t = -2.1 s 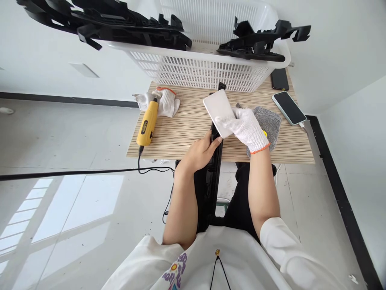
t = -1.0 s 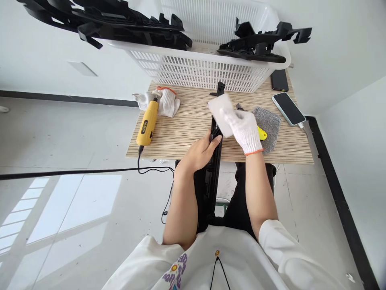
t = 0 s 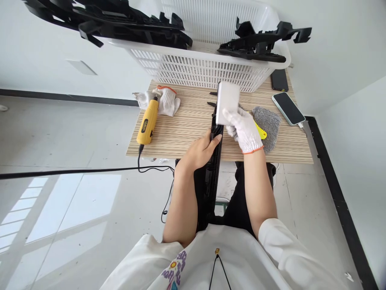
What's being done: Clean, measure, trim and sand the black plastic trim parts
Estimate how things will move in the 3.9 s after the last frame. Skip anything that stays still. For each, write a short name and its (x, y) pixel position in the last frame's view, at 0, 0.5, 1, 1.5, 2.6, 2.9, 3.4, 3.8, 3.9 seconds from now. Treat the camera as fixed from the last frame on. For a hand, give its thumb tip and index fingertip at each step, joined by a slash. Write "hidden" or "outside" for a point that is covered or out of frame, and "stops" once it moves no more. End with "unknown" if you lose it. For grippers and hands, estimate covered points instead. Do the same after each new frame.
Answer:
white and grey-green sanding sponge: (228, 104) (231, 98) (229, 100) (246, 98) (246, 104) (223, 114) (233, 101) stops

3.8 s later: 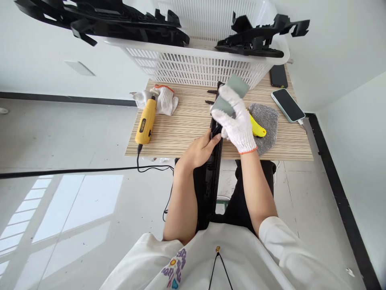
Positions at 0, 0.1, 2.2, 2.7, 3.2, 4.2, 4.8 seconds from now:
white and grey-green sanding sponge: (229, 99) (229, 99) (234, 99) (224, 110) (228, 103) (225, 105) (223, 107)

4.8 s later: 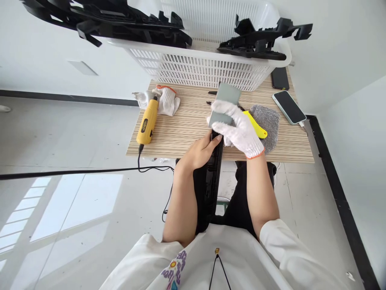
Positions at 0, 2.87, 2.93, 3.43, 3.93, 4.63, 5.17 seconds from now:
white and grey-green sanding sponge: (224, 108) (230, 106) (221, 113) (223, 112) (233, 103) (235, 101) (232, 103)
right hand: (216, 117)/(216, 100) (218, 118)/(215, 99) (215, 124)/(212, 102) (215, 126)/(217, 96) (216, 125)/(217, 98) stops

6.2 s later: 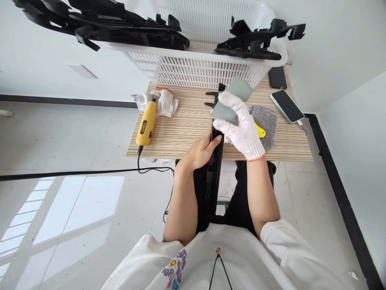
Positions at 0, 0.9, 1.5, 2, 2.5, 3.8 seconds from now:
white and grey-green sanding sponge: (232, 101) (231, 103) (262, 97) (247, 113) stops
long black plastic trim part: (215, 151) (215, 151) (216, 150) (205, 138) (155, 116) hidden
left hand: (220, 136)/(218, 134) (219, 137)/(220, 134) (221, 136)/(219, 132) (210, 124)/(211, 128) (134, 111)/(152, 115) (224, 205)/(218, 174)
right hand: (213, 123)/(214, 98) (213, 122)/(215, 97) (243, 112)/(260, 87) (246, 131)/(256, 111) (208, 182)/(213, 162) unknown

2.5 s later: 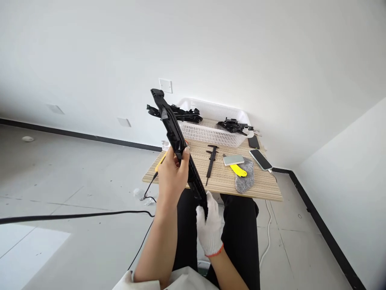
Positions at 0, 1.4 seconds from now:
long black plastic trim part: (183, 153) (213, 123)
left hand: (185, 149)/(185, 152) (212, 210)/(211, 193)
right hand: (200, 209)/(206, 192) (254, 151)/(256, 145)

